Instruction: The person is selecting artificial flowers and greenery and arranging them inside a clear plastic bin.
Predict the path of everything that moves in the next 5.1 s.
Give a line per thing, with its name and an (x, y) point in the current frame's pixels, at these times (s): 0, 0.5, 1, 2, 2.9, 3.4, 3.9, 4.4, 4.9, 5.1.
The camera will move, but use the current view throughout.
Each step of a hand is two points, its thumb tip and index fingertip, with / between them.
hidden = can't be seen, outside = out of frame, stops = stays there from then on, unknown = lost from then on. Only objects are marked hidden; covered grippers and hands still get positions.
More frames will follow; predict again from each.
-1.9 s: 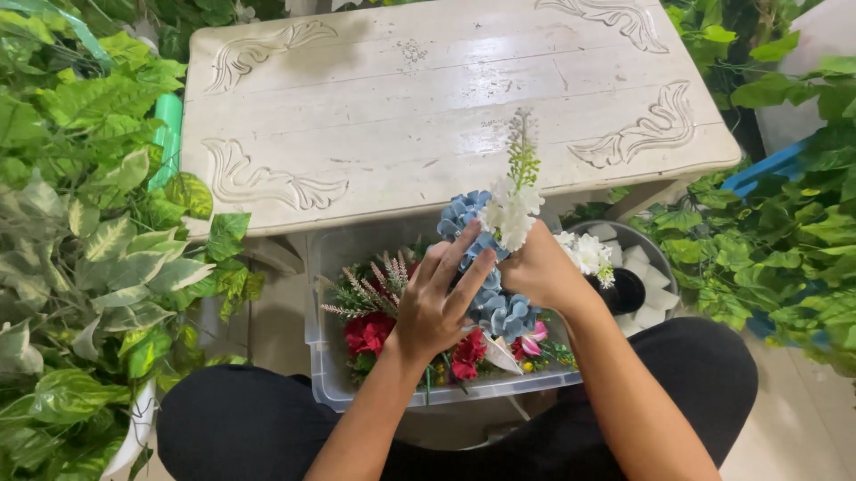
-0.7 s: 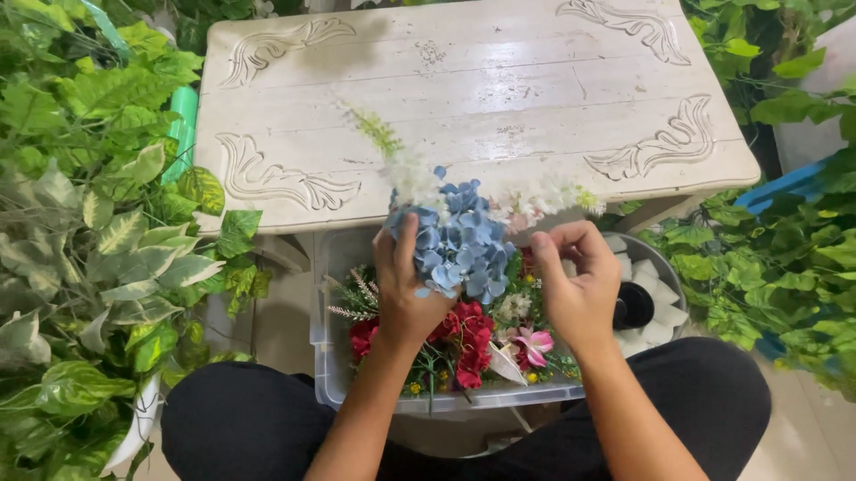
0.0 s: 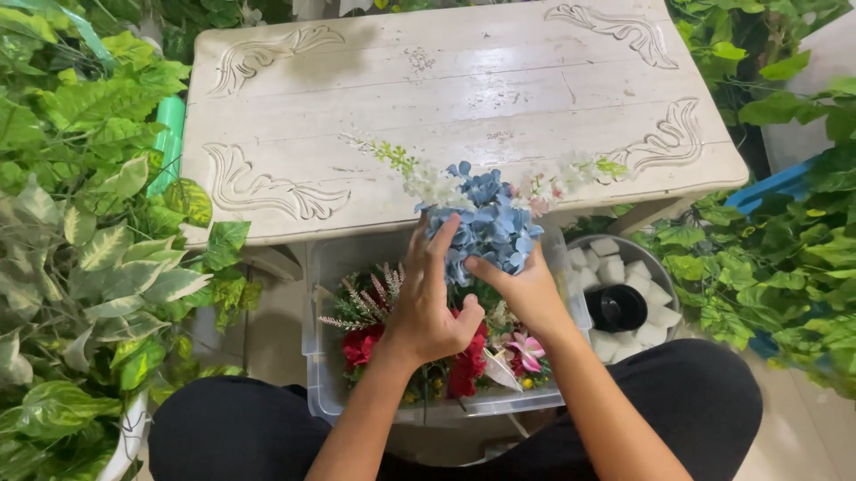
blue hydrangea arrangement with white flower spikes: (484, 224) (470, 181) (437, 179) (428, 156) (431, 154) (443, 164) stops
left hand: (468, 299)/(458, 217) (481, 247)/(447, 171) (517, 185)/(516, 139) (501, 152)/(501, 130) (513, 145)/(505, 111) (474, 159)/(478, 126) (474, 164)/(465, 134) (466, 166)/(463, 139) (425, 189)/(427, 163) (439, 191)/(433, 159)
right hand: (453, 268)/(500, 224) (436, 218)/(506, 176) (493, 205)/(506, 181) (519, 129)/(517, 124) (538, 114)/(519, 129) (513, 128)/(516, 143) (530, 131)/(512, 133) (518, 134)/(526, 135) (481, 162)/(493, 161) (489, 169)/(494, 166)

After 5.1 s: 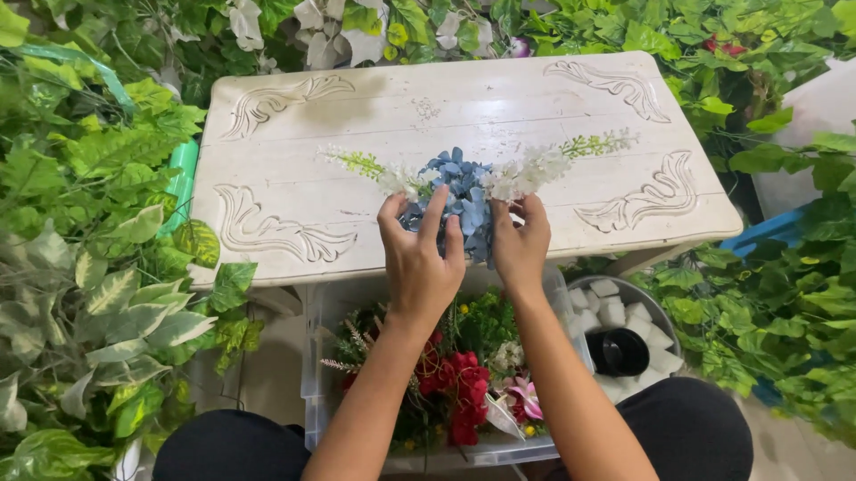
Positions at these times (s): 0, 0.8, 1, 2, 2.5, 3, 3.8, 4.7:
pink artificial flower: (522, 397) (522, 397) (522, 397) (522, 397) (522, 397) (522, 397) (524, 372) (510, 324)
left hand: (453, 218)/(449, 188) (455, 223)/(432, 178) (453, 222)/(432, 184) (404, 324)/(415, 313) (428, 327)/(436, 316) (486, 356)/(470, 317) (467, 359)/(476, 350) (514, 368)/(510, 346)
right hand: (498, 199)/(503, 196) (504, 196)/(502, 198) (501, 192)/(506, 186) (451, 360)/(449, 340) (472, 347)/(475, 336) (477, 343)/(461, 331) (531, 367)/(523, 349) (529, 325)/(518, 314)

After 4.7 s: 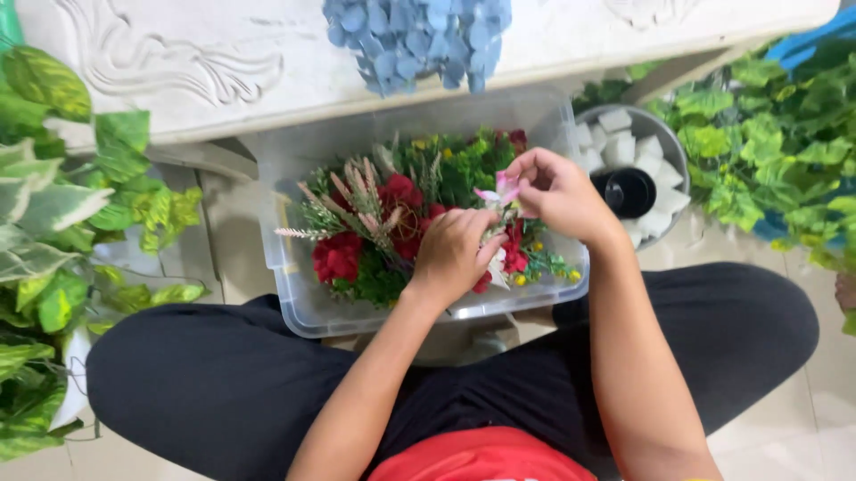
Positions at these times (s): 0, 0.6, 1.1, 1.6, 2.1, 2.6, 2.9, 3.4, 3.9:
pink artificial flower: (500, 192) (466, 170) (474, 171) (470, 174) (457, 188) (466, 208) (452, 192) (458, 195) (462, 166)
left hand: (501, 243)/(497, 217) (433, 190)/(441, 185) (440, 186)/(432, 146) (480, 205)/(464, 161) (432, 196)/(460, 190) (475, 211)/(482, 188) (458, 203)/(447, 157) (433, 194)/(459, 178) (467, 198)/(460, 173)
right hand: (524, 190)/(511, 176) (504, 157)/(494, 123) (487, 170)/(486, 167) (474, 192)/(480, 192) (477, 220)/(464, 148) (469, 224)/(457, 171) (450, 229)/(437, 154) (450, 223)/(449, 185) (452, 207)/(461, 143)

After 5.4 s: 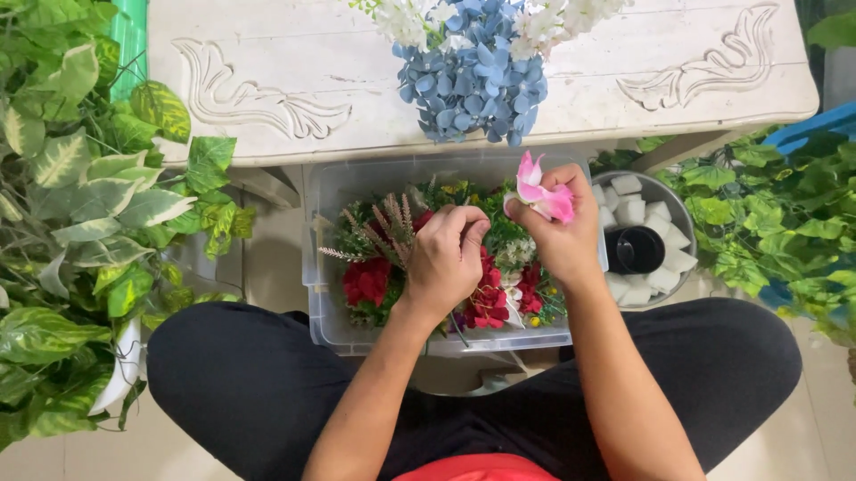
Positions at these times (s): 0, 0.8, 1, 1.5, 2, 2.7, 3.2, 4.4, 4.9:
blue hydrangea arrangement with white flower spikes: (471, 75) (471, 75) (471, 75) (474, 86) (466, 82) (465, 67) (471, 62) (470, 60) (472, 47)
pink artificial flower: (543, 190) (518, 209) (517, 212) (570, 99) (558, 82) (495, 100) (486, 94) (483, 91) (482, 85)
left hand: (485, 221)/(485, 224) (487, 223)/(492, 185) (484, 225)/(505, 182) (472, 144)/(484, 86) (473, 156)/(475, 132) (472, 166)/(477, 153) (470, 162)/(477, 151) (468, 148)/(475, 137) (480, 159)/(479, 132)
right hand: (504, 203)/(537, 195) (495, 224)/(508, 195) (488, 221)/(504, 194) (519, 98)/(553, 84) (522, 87)/(562, 61) (481, 115)/(493, 84) (473, 111)/(482, 80) (500, 115)/(484, 88) (491, 117)/(492, 77)

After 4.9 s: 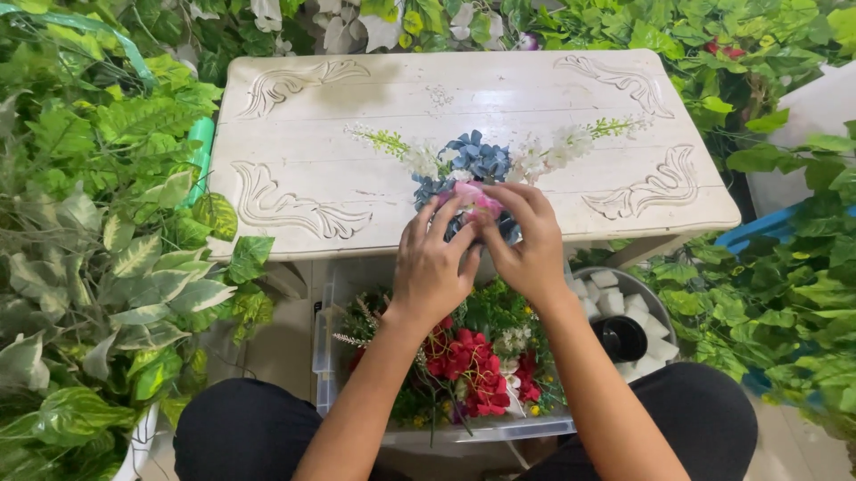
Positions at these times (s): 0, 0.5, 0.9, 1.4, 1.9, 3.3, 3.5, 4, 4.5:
blue hydrangea arrangement with white flower spikes: (468, 174) (472, 173) (467, 174) (470, 177) (469, 174) (463, 221) stops
pink artificial flower: (475, 200) (481, 204) (479, 200) (489, 208) (479, 198) (450, 205) (450, 205) hidden hidden
left hand: (476, 248)/(475, 228) (481, 248)/(483, 229) (482, 249)/(482, 234) (478, 254)/(485, 242) (474, 246)/(483, 233) (508, 350)/(505, 304) (484, 371)/(492, 334) (471, 373)/(482, 321) (500, 351)/(503, 305)
right hand: (483, 214)/(483, 188) (498, 216)/(476, 192) (488, 209)/(479, 196) (488, 218)/(486, 182) (490, 194)/(499, 191) (527, 326)/(523, 319) (516, 352)/(512, 348) (518, 368)/(505, 357) (512, 335)/(516, 335)

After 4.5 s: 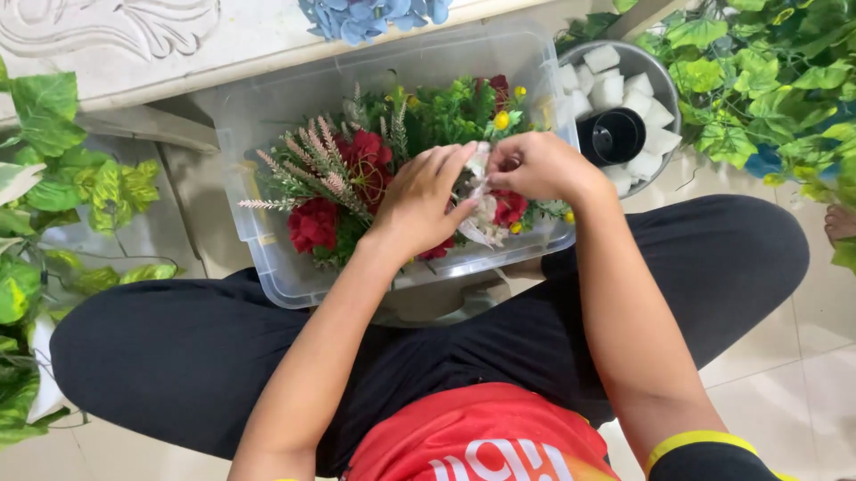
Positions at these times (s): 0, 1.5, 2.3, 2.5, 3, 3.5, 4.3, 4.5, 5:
pink artificial flower: hidden hidden hidden hidden hidden hidden hidden (368, 191) (432, 122)
bunch of red flowers and pink heather sprigs: (337, 176) (321, 181) (341, 150) (309, 163) (328, 168) (338, 160) (298, 138) stops
left hand: (472, 205)/(473, 143) (332, 155)/(308, 140) (337, 154)/(288, 117) (383, 171)/(344, 120) (283, 168)/(272, 146) (309, 182)/(304, 162) (350, 184)/(306, 140) (349, 183)/(337, 148) (395, 172)/(402, 145)
right hand: (487, 181)/(492, 177) (378, 238)/(377, 159) (446, 169)/(454, 129) (407, 183)/(407, 105) (350, 259)/(344, 261) (354, 249)/(357, 239) (353, 209)/(352, 194) (369, 173)/(365, 182) (453, 94)/(450, 105)

